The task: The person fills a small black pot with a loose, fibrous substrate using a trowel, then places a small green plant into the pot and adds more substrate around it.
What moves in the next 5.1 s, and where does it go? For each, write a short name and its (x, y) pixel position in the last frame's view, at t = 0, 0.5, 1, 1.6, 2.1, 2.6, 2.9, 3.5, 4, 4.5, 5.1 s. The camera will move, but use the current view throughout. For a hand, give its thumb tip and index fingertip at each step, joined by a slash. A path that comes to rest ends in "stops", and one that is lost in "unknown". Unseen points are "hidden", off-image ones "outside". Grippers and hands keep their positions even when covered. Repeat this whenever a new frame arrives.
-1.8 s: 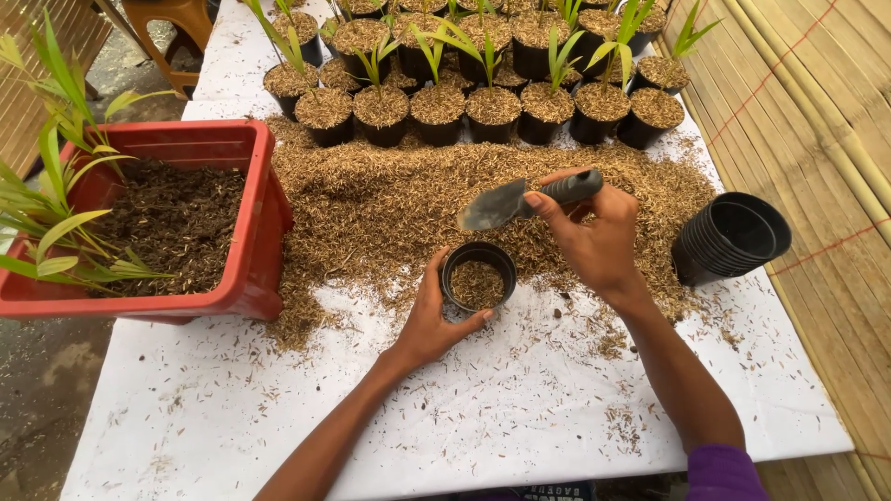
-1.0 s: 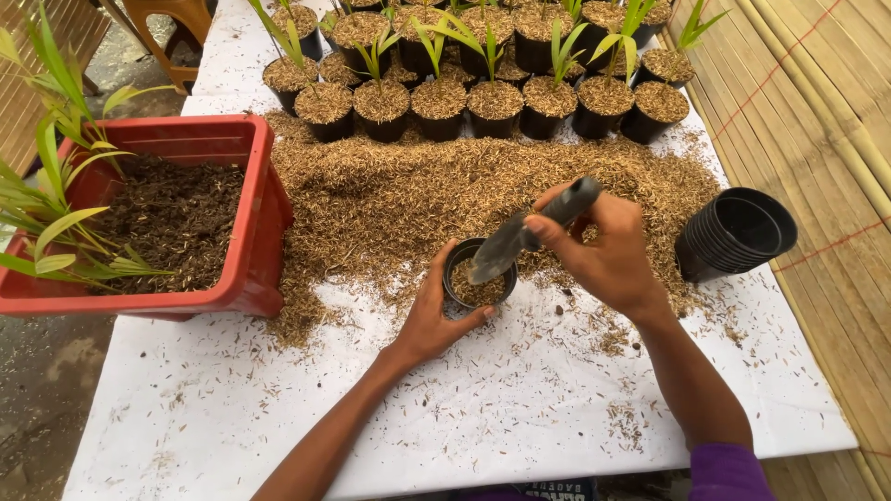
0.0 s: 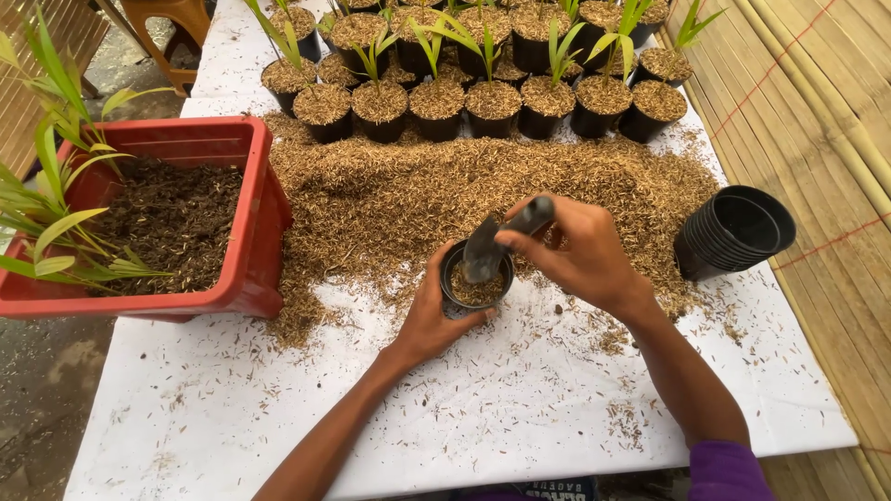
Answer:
small black plastic pot: (476, 276) (496, 317) (476, 281) stops
dark garden trowel: (498, 241) (554, 220) (521, 236) (490, 252) (499, 243) (497, 252) (502, 254) (501, 251) (491, 254) (490, 252) (550, 201)
left hand: (491, 316)/(449, 245) (499, 364)/(490, 282) (487, 323)/(462, 246) stops
right hand: (506, 240)/(511, 226) (578, 184)/(575, 181) (530, 217)/(539, 208) (488, 249)/(497, 242) (499, 239)/(509, 230) (491, 249)/(503, 243) (492, 249)/(507, 245) (496, 241)/(509, 239) (489, 256)/(499, 243) (482, 253)/(495, 245) (560, 173)/(565, 169)

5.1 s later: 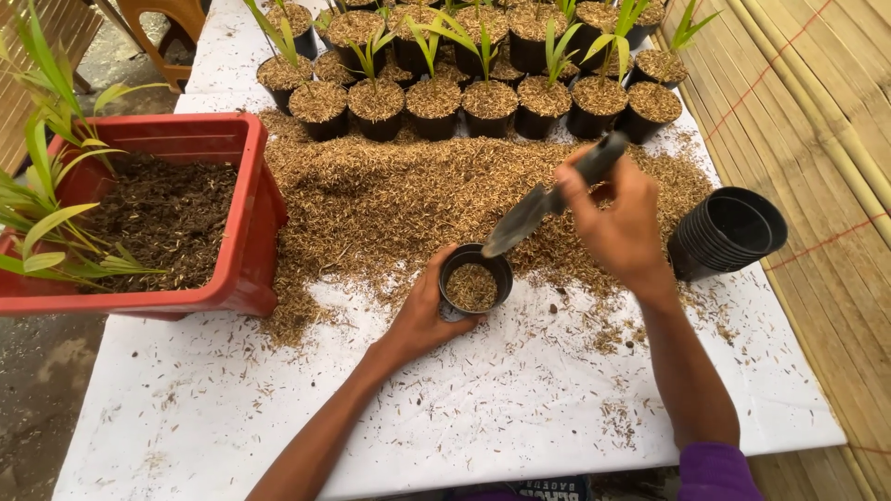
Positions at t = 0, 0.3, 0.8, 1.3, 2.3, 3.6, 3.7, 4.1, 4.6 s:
dark garden trowel: (546, 200) (599, 200) (572, 221) (560, 207) (561, 190) (495, 247) (495, 248) (497, 261) (498, 258)
left hand: (483, 322)/(457, 243) (483, 321)/(458, 242) (484, 320)/(458, 244) (488, 337)/(471, 256) (485, 318)/(458, 245) stops
right hand: (556, 173)/(561, 169) (621, 167)/(638, 142) (586, 192)/(601, 168) (583, 169)/(604, 146) (596, 159)/(613, 135) (495, 253)/(487, 233) (494, 256)/(484, 237) (494, 269)/(481, 257) (497, 265)/(484, 258)

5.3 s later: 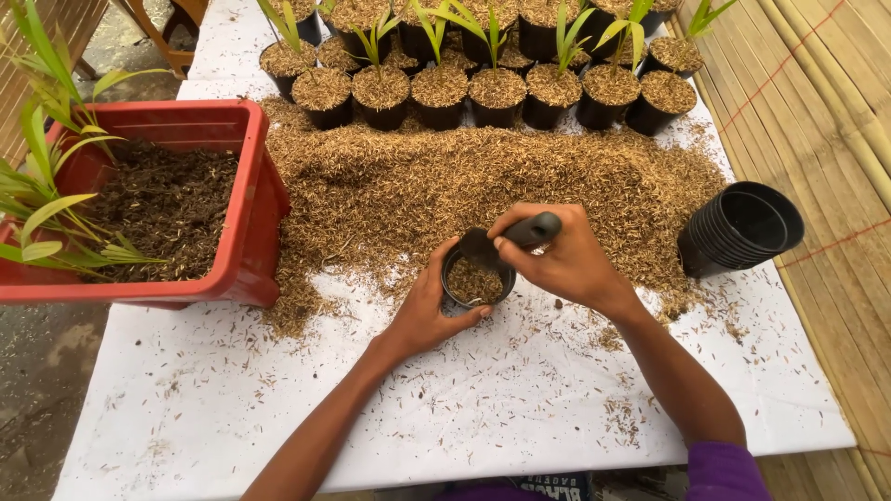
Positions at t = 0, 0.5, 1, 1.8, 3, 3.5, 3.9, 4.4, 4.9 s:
small black plastic pot: (477, 274) (478, 275) (477, 273) (454, 258) (411, 256) (443, 272) (470, 272) stops
dark garden trowel: (500, 244) (505, 241) (566, 193) (604, 215) (494, 270) (515, 240) (562, 210) (553, 247) (544, 253)
left hand: (492, 314)/(457, 240) (493, 314)/(457, 239) (491, 314)/(456, 240) (464, 281)/(435, 226) (411, 286)/(383, 229) (456, 308)/(426, 241) (486, 312)/(449, 239) (470, 304)/(453, 236) (477, 307)/(451, 242)
right hand: (502, 246)/(493, 241) (504, 238)/(497, 232) (558, 188)/(554, 179) (633, 196)/(636, 189) (520, 268)/(513, 270) (553, 233)/(546, 226) (613, 207)/(597, 208) (609, 240)/(582, 240) (604, 245)/(576, 250)

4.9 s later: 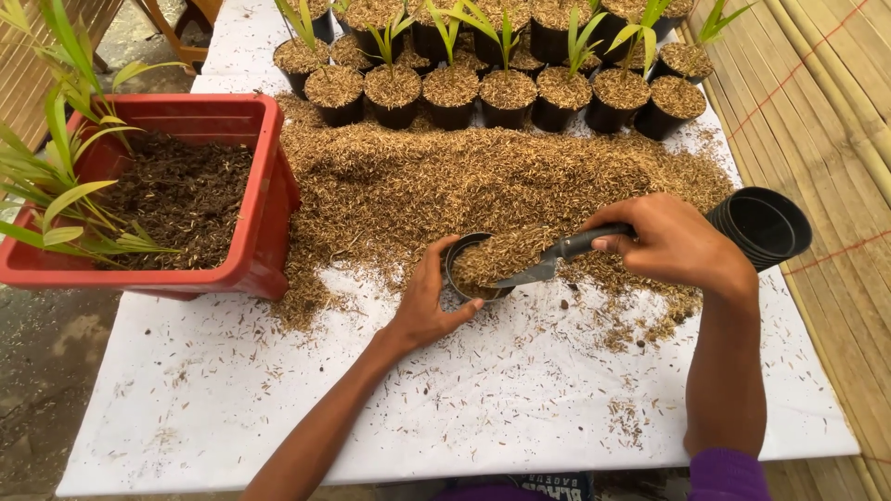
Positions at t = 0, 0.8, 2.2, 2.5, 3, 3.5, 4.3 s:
dark garden trowel: (553, 252) (554, 251) (552, 249) (599, 215) (580, 228) (572, 216) (555, 239)
left hand: (485, 304)/(460, 239) (484, 310)/(451, 243) (465, 296)/(453, 235) (452, 278)/(448, 243) (476, 289)/(456, 243) (465, 288)/(449, 239) (462, 285)/(452, 235)
right hand: (612, 246)/(584, 250) (609, 245)/(594, 259) (602, 247)/(585, 252) (651, 222)/(636, 222) (625, 224)/(614, 231) (612, 210)/(598, 207) (609, 235)/(588, 234)

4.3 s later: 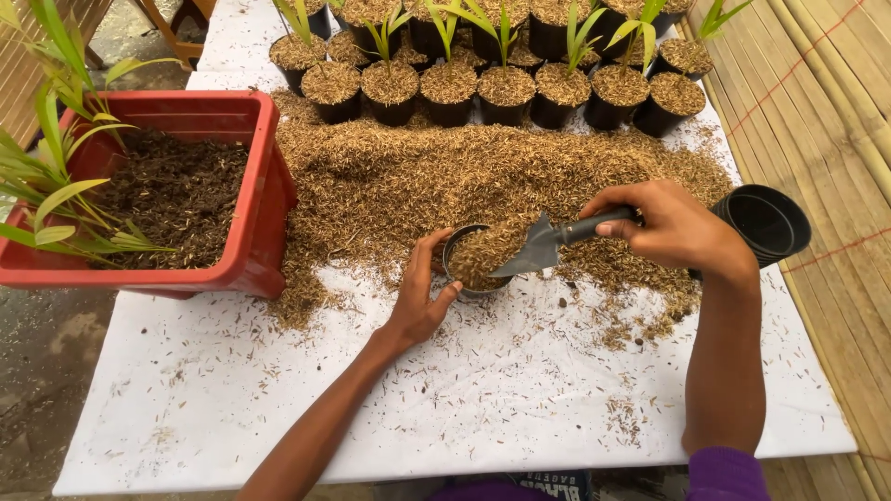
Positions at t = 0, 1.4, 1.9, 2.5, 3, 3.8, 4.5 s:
dark garden trowel: (553, 237) (551, 237) (549, 241) (597, 231) (542, 223) (558, 203) (546, 237)
left hand: (460, 284)/(449, 233) (475, 293)/(446, 241) (473, 297)/(450, 239) (463, 291)/(441, 239) (466, 301)/(448, 236) (486, 306)/(450, 229) (476, 306)/(455, 230)
right hand: (607, 233)/(586, 232) (604, 239)/(586, 233) (600, 241)/(583, 239) (647, 222)/(630, 225) (580, 218)/(570, 219) (599, 202)/(585, 192) (596, 231)/(577, 223)

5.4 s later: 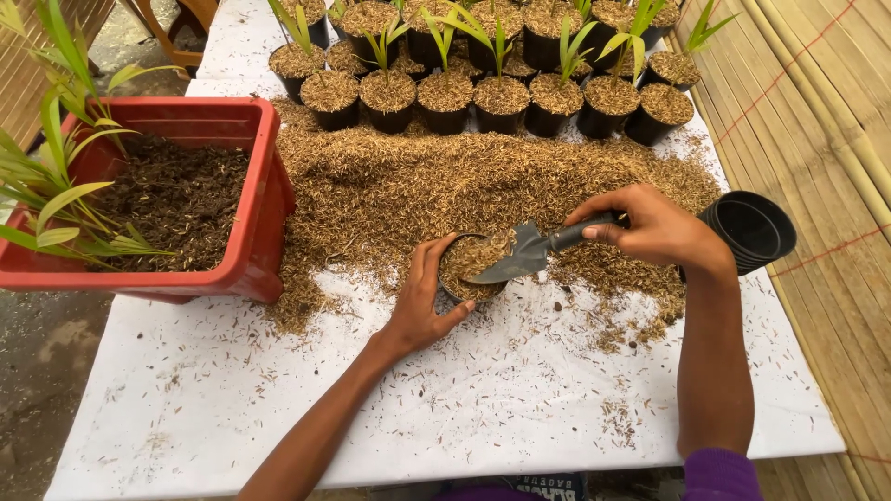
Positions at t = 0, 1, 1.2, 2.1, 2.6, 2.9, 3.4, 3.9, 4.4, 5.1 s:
dark garden trowel: (544, 244) (528, 226) (509, 233) (494, 243) (499, 239) (506, 234) (510, 234) (502, 240) (503, 241) (498, 246)
left hand: (474, 309)/(455, 237) (470, 310)/(454, 242) (475, 309)/(458, 244) (487, 308)/(472, 281) stops
right hand: (587, 235)/(572, 231) (553, 219)/(555, 188) (507, 234)/(511, 211) (487, 253)/(486, 237) (492, 242)/(492, 229) (503, 235)/(502, 223) (507, 233)/(506, 223) (494, 247)/(493, 234) stops

